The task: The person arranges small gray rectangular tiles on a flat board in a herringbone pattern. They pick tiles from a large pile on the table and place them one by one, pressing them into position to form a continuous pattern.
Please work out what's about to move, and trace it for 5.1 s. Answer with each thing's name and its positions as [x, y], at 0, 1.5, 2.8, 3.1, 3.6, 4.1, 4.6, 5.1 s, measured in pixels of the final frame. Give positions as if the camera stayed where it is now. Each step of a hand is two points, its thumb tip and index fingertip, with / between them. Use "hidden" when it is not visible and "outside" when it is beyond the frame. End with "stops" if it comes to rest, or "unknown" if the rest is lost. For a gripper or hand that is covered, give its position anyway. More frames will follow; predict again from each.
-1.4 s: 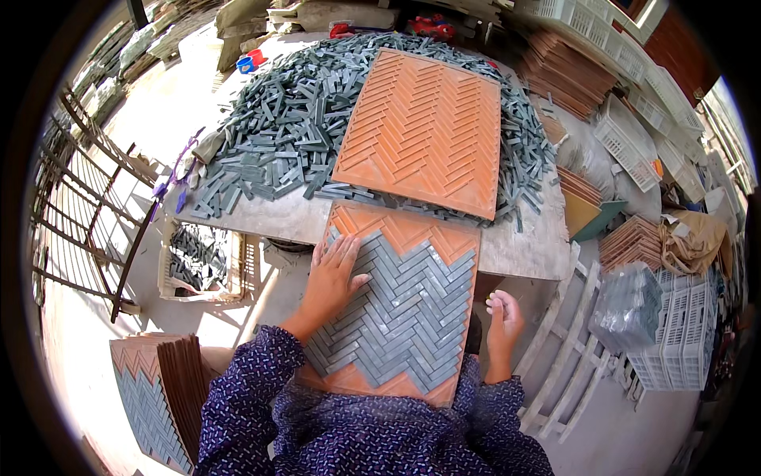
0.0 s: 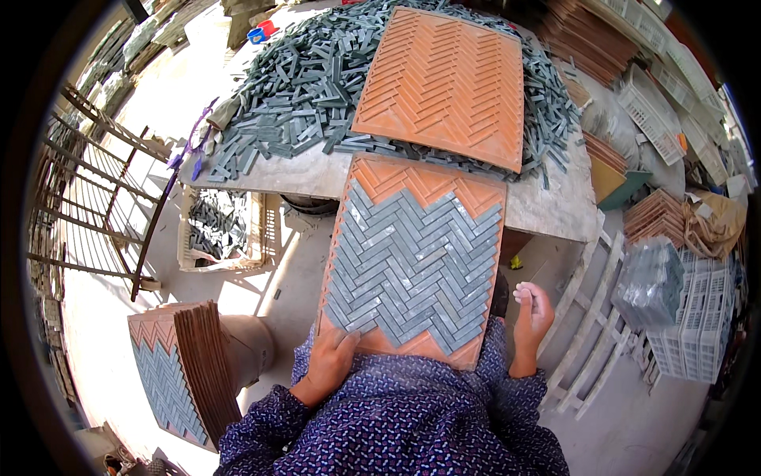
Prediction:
small gray rectangular tile: hidden [443, 319] hidden [501, 210] [479, 332] [463, 337] [460, 342] [457, 344]
left hand: [353, 345]/[357, 333] [375, 344]/[370, 301] [397, 358]/[406, 317] [401, 357]/[408, 315] [395, 355]/[406, 315] [394, 354]/[404, 313] unknown
right hand: [524, 290]/[523, 284] [458, 304]/[456, 298] [482, 230]/[494, 217] [490, 206]/[501, 203] [493, 323]/[494, 321] [467, 339]/[478, 333] [472, 335]/[478, 332] [466, 336]/[472, 333]

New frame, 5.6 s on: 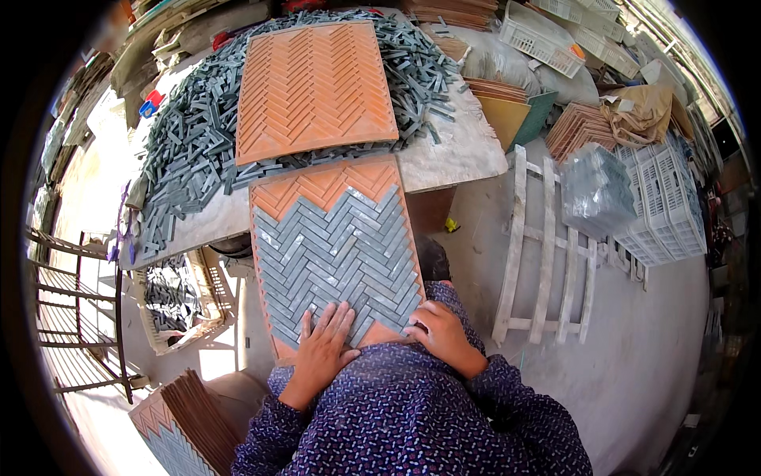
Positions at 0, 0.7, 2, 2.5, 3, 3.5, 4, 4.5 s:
left hand: [360, 356]/[350, 312] [376, 332]/[367, 285] [342, 255]/[320, 214] [351, 253]/[327, 212] [353, 249]/[338, 215] [353, 246]/[340, 212] [281, 274]/[269, 243] [286, 301]/[262, 275]
right hand: [408, 333]/[413, 320] [405, 282]/[409, 268] [374, 264]/[381, 215] [362, 260]/[364, 214] [354, 248]/[354, 207] [351, 236]/[350, 203] [357, 307]/[348, 258] [313, 283]/[306, 226]

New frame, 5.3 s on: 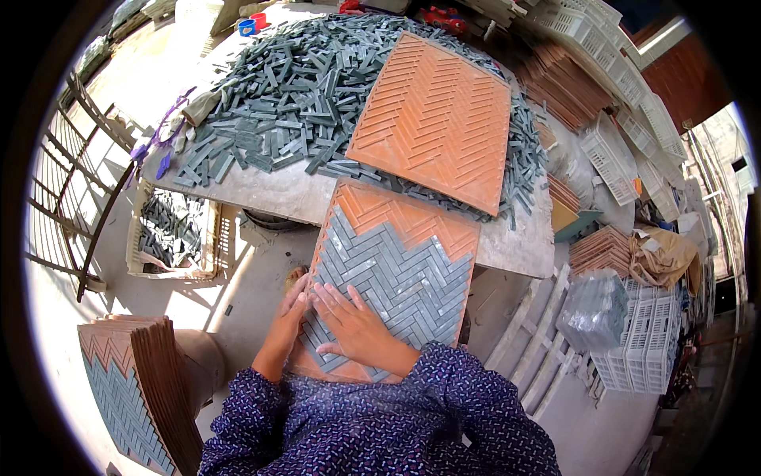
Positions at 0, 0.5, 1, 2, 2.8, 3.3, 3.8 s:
left hand: [307, 295]/[309, 276] [305, 305]/[300, 274] [308, 302]/[302, 271] [306, 336]/[294, 310] [407, 354]/[416, 309] [424, 312]/[428, 265] [416, 279]/[411, 234]
right hand: [321, 353]/[317, 297] [415, 279]/[447, 240] [402, 284]/[426, 243] [459, 335]/[473, 315] [445, 335]/[429, 326] [450, 332]/[433, 323] [449, 330]/[432, 324]

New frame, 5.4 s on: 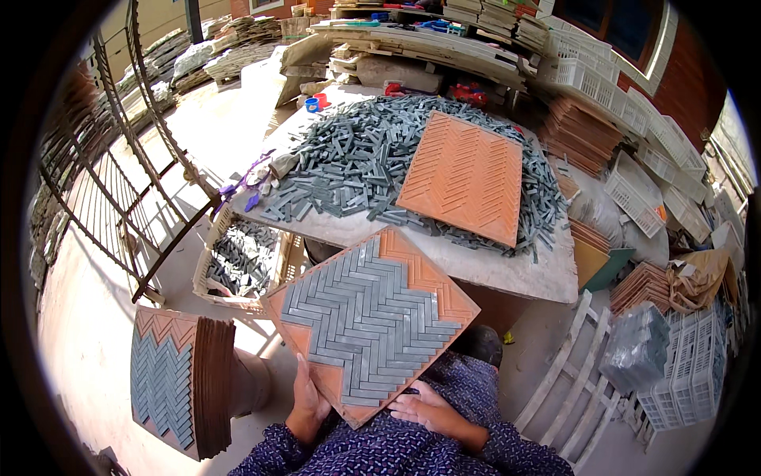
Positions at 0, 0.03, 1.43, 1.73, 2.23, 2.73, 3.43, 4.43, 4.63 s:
orange herringbone board filled with gray tiles: [371, 324] [368, 322] [355, 298] [357, 298] [347, 308] [353, 319] [287, 334] [156, 373] [158, 376]
left hand: [296, 351]/[322, 338] [291, 346]/[317, 335] [268, 357]/[281, 348] [263, 356]/[276, 349] [276, 359]/[287, 350] [280, 356]/[296, 349] [237, 404]/[249, 391] [161, 442]/[181, 446] [162, 446]/[182, 462]
right hand: [404, 398]/[395, 385] [401, 400]/[391, 387] [419, 306]/[420, 292] [417, 316]/[417, 313] [423, 304]/[424, 304] [470, 322]/[465, 328] [414, 289]/[397, 290] [429, 343]/[434, 333] [424, 346]/[429, 337]

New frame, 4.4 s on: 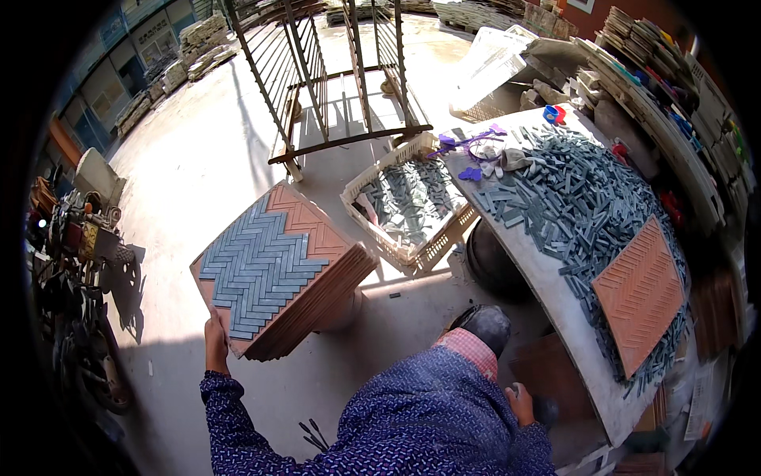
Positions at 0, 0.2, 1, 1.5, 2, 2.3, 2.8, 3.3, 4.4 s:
orange herringbone board filled with gray tiles: [271, 264] [268, 265] [326, 246] stops
second orange herringbone mold board: [641, 295] [641, 295] [644, 297] [561, 392] [532, 390] [531, 381] stops
bunch of loose gray tiles: hidden hidden hidden hidden hidden hidden [622, 286] [621, 295] [599, 321]
left hand: [212, 304]/[229, 317] [210, 305]/[216, 326] [229, 259]/[218, 263] [506, 373]/[509, 361] [493, 365]/[498, 356] [510, 322]/[512, 305] [627, 262]/[632, 240] [633, 284]/[636, 276] [610, 309]/[615, 298]
right hand: [507, 390]/[515, 384] [502, 390]/[510, 384] [621, 332]/[619, 324] [521, 454]/[530, 433] [490, 475]/[491, 468] [545, 455]/[540, 451] [646, 300]/[655, 301] [637, 305]/[644, 295] [622, 316]/[629, 307]

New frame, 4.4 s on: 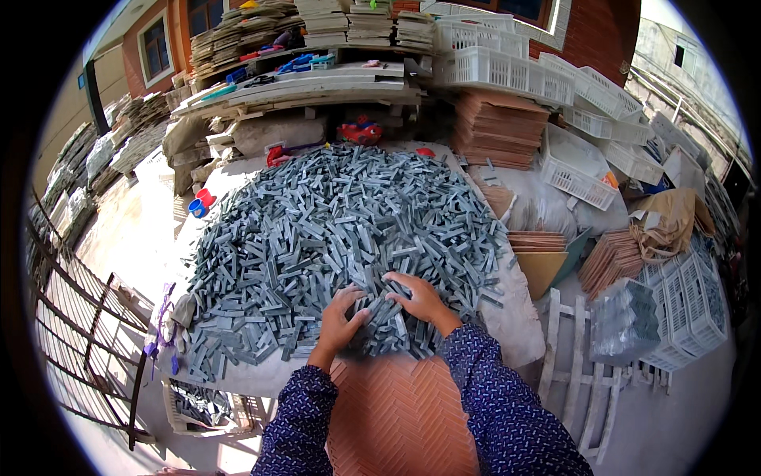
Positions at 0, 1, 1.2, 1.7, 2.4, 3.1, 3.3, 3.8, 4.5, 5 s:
second orange herringbone mold board: [392, 419] [392, 419] [392, 419] [392, 419] [394, 432] [392, 434] [386, 441] stops
bunch of loose gray tiles: [380, 319] [393, 412] [392, 416] [398, 421] [391, 422] stops
small gray rectangular tile: hidden hidden hidden hidden [439, 437] [439, 437] [439, 437] [439, 437] [445, 442] [451, 450]
small gray rectangular tile: hidden hidden hidden hidden [344, 448] [344, 448] [344, 448] [344, 448] [340, 446] [326, 450]
left hand: [366, 313]/[362, 296] [376, 460]/[368, 451] [379, 428]/[370, 399] [401, 406]/[395, 377] [328, 452]/[327, 437] [320, 444]/[326, 445] [319, 451]/[323, 458] [311, 443]/[310, 440] [322, 441]/[323, 432] [312, 452]/[309, 443]
right hand: [386, 299]/[385, 279] outside/[404, 467] [402, 441]/[400, 418] [410, 403]/[404, 384] [462, 436]/[465, 415] [456, 428]/[460, 426] [454, 435]/[460, 436] [454, 426]/[460, 414] [449, 447]/[446, 440] [454, 458]/[458, 448]

